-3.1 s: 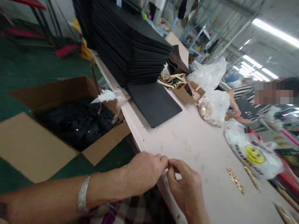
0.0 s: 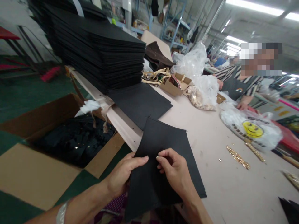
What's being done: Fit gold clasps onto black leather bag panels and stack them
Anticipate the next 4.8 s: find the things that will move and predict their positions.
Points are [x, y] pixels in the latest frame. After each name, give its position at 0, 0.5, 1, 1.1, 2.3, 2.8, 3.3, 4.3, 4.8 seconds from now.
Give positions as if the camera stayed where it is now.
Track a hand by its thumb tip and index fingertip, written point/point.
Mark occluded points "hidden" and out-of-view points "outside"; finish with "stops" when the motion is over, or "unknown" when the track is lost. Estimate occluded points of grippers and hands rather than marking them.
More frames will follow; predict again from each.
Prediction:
black leather panel: [161, 165] [172, 167] [194, 159] [193, 161] [188, 161] [187, 153] [186, 159] [260, 190] hidden
strip of gold clasps: hidden hidden [188, 179] [187, 182] [187, 192] [186, 191] [186, 191] hidden hidden
small gold clasp: [157, 157] hidden hidden hidden hidden hidden hidden [269, 179] hidden
left hand: [150, 158]/[151, 160] [161, 163]/[161, 162] [176, 174]/[195, 165] [175, 178]/[192, 170] [186, 191]/[187, 182] unknown
right hand: [157, 156]/[158, 158] [166, 157]/[168, 159] [212, 155]/[211, 153] [215, 157]/[212, 154] [191, 166]/[187, 169] [189, 164]/[187, 165] [187, 166]/[190, 166] outside unknown

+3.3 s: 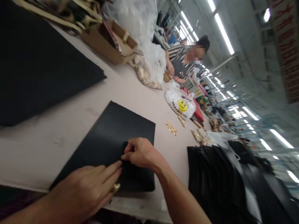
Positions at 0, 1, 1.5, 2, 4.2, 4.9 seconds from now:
black leather panel: [117, 152] [167, 155] [271, 198] [240, 177] stops
black leather panel: [40, 72] [40, 72] [40, 72] [40, 72] [81, 179] [73, 178]
strip of gold clasps: [116, 187] hidden hidden [136, 195] outside outside
small gold clasp: hidden [182, 150] [269, 194] hidden hidden hidden
small gold clasp: hidden hidden hidden hidden [66, 180] [72, 175]
right hand: [121, 158]/[124, 156] [198, 156]/[195, 151] [291, 199]/[285, 203] unknown

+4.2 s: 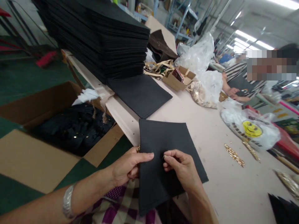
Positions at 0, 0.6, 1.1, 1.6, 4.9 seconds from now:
black leather panel: [166, 162] [168, 159] [199, 161] [195, 159] outside
strip of gold clasps: [138, 149] [144, 150] [188, 184] [182, 183] hidden
small gold clasp: [164, 157] [169, 154] hidden hidden outside
left hand: [155, 155]/[148, 162] [164, 154]/[160, 166] [182, 174]/[198, 172] [177, 185]/[186, 178] unknown
right hand: [164, 155]/[163, 156] [170, 152]/[175, 152] [216, 162]/[211, 156] [247, 165]/[242, 163] outside

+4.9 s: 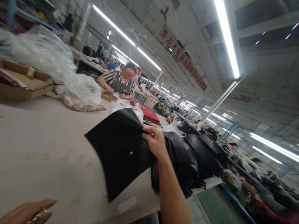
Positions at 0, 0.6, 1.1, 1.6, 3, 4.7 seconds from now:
black leather panel: [121, 149] [143, 147] [162, 145] stops
strip of gold clasps: hidden hidden [53, 213] [9, 222] outside hidden

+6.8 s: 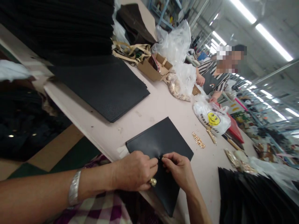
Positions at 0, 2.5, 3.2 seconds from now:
black leather panel: [161, 159] outside outside
strip of gold clasps: [152, 182] hidden [138, 164]
right hand: [162, 159]/[161, 160] outside [141, 171]/[132, 170]

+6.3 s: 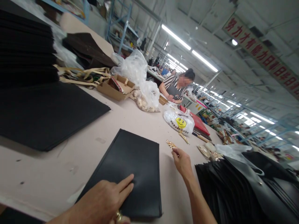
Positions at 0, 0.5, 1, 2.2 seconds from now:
black leather panel: [131, 174] [132, 171] [133, 168] [132, 174]
strip of gold clasps: [119, 216] [118, 215] [118, 214] [121, 222]

